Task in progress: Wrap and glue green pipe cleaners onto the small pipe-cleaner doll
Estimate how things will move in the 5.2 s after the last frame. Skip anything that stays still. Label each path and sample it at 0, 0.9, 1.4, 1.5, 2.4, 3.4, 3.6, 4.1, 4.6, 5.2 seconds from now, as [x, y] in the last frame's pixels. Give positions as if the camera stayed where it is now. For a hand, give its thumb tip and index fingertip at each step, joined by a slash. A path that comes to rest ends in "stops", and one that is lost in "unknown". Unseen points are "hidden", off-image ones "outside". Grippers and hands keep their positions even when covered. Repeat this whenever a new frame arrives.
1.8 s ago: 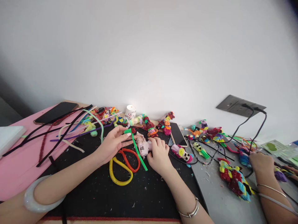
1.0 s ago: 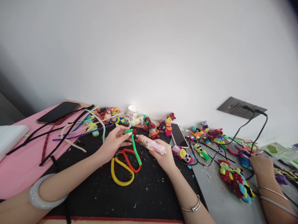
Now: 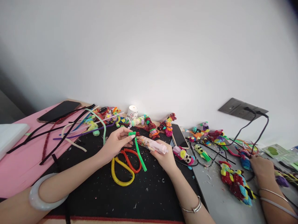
pink hot glue gun: [152, 145] [153, 144] [153, 144] [153, 144] [154, 143] [154, 143] [155, 142] [157, 140] [148, 142] [149, 140]
small doll with green pipe cleaner: [134, 134] [134, 135] [134, 135] [134, 135] [134, 136] [134, 137] [134, 137] [135, 138] [132, 131] [137, 141]
left hand: [136, 136]/[133, 134] [137, 137]/[134, 135] [136, 138]/[134, 136] [136, 138]/[134, 135] [135, 139]/[133, 136] [134, 140]/[132, 138] [134, 140]/[133, 139] [135, 140]/[134, 140] [132, 133]/[129, 130] [139, 144]/[137, 142]
right hand: [150, 149]/[152, 150] [152, 149]/[155, 151] [152, 149]/[155, 151] [152, 149]/[155, 151] [152, 149]/[156, 150] [153, 149]/[156, 150] [153, 149]/[155, 149] [155, 146]/[154, 143] [156, 149]/[153, 136] [141, 156]/[134, 153]

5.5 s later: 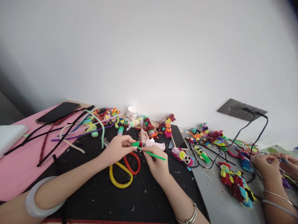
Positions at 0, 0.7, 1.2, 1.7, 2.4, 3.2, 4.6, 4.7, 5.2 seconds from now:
small doll with green pipe cleaner: [137, 145] [139, 150] [141, 151] [141, 152] [142, 153] [140, 152] [138, 146] stops
left hand: [138, 148]/[137, 145] [139, 153]/[140, 152] [138, 154]/[139, 154] [138, 154]/[140, 155] [137, 152]/[140, 158] [139, 154]/[135, 157] [137, 149]/[140, 142] [137, 148]/[140, 142] [139, 149]/[140, 146]
right hand: [146, 151]/[141, 150] [148, 149]/[146, 150] [149, 147]/[148, 149] [149, 148]/[148, 149] [146, 148]/[147, 148] [145, 150]/[145, 151] [145, 152]/[142, 151] [145, 152]/[141, 150] [145, 151]/[141, 148]

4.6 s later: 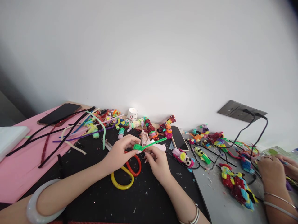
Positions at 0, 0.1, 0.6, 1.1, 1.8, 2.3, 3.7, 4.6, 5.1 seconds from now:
left hand: [138, 150]/[141, 144] [138, 149]/[141, 143] [140, 150]/[141, 148] [142, 151]/[142, 151] stops

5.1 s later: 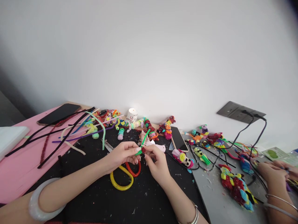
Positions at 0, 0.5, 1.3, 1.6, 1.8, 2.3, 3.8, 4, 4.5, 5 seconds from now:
pink hot glue gun: [148, 142] [148, 142] [148, 142] [147, 145] [147, 145] [155, 143] [151, 145] stops
small doll with green pipe cleaner: [140, 152] [139, 150] [138, 142] [133, 134] [132, 134] [132, 135] [133, 137] stops
left hand: [142, 148]/[140, 153] [139, 152]/[141, 151] [138, 143]/[137, 139] [133, 136]/[133, 132] [132, 136]/[134, 131] [132, 137]/[133, 132] [133, 138]/[133, 135] stops
right hand: [146, 155]/[141, 149] [146, 154]/[147, 147] [144, 156]/[142, 150] [157, 153]/[153, 140] [157, 153]/[152, 140] [153, 149]/[152, 144] [151, 151]/[148, 145] [151, 151]/[148, 144] [151, 150]/[148, 142] [151, 150]/[148, 142]

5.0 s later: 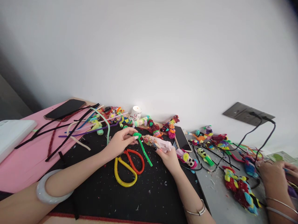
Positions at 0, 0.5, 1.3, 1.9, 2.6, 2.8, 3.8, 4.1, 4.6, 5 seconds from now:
pink hot glue gun: [157, 143] [157, 142] [158, 142] [153, 142] [150, 143] stops
small doll with green pipe cleaner: [138, 136] [138, 136] [138, 136] [138, 135] [141, 143] [142, 144] [143, 149] [143, 152] stops
left hand: [138, 136]/[138, 134] [138, 137]/[138, 134] [138, 138]/[138, 134] [138, 136]/[138, 133] [142, 143]/[142, 140] [142, 145]/[145, 143] [142, 150]/[144, 150] [142, 153]/[144, 152] [144, 156]/[145, 155] [145, 158]/[146, 153]
right hand: [156, 149]/[153, 140] [156, 149]/[153, 141] [157, 148]/[154, 142] [158, 149]/[155, 139] [150, 154]/[149, 155] [151, 154]/[149, 158] [156, 151]/[153, 157] [155, 150]/[153, 153] [153, 148]/[154, 149] [153, 147]/[154, 150]

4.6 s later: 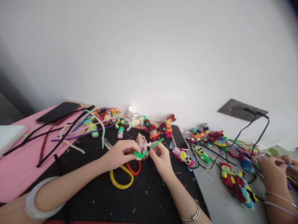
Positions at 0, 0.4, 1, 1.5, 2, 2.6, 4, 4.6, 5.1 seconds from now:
small doll with green pipe cleaner: [140, 154] [140, 154] [140, 152] [141, 153] [140, 149] [140, 149] [141, 147] [140, 149] [141, 150]
left hand: [139, 157]/[140, 155] [141, 159]/[141, 154] [140, 154]/[140, 151] [139, 156]/[139, 154] [138, 152]/[138, 152] [139, 150]/[139, 150] [141, 149]/[136, 146] stops
right hand: [149, 148]/[150, 149] [148, 147]/[150, 150] [148, 148]/[150, 149] [147, 149]/[150, 152] [149, 152]/[147, 154] [147, 153]/[145, 155] [147, 151]/[144, 156] [146, 154]/[143, 150] [147, 154]/[144, 153]

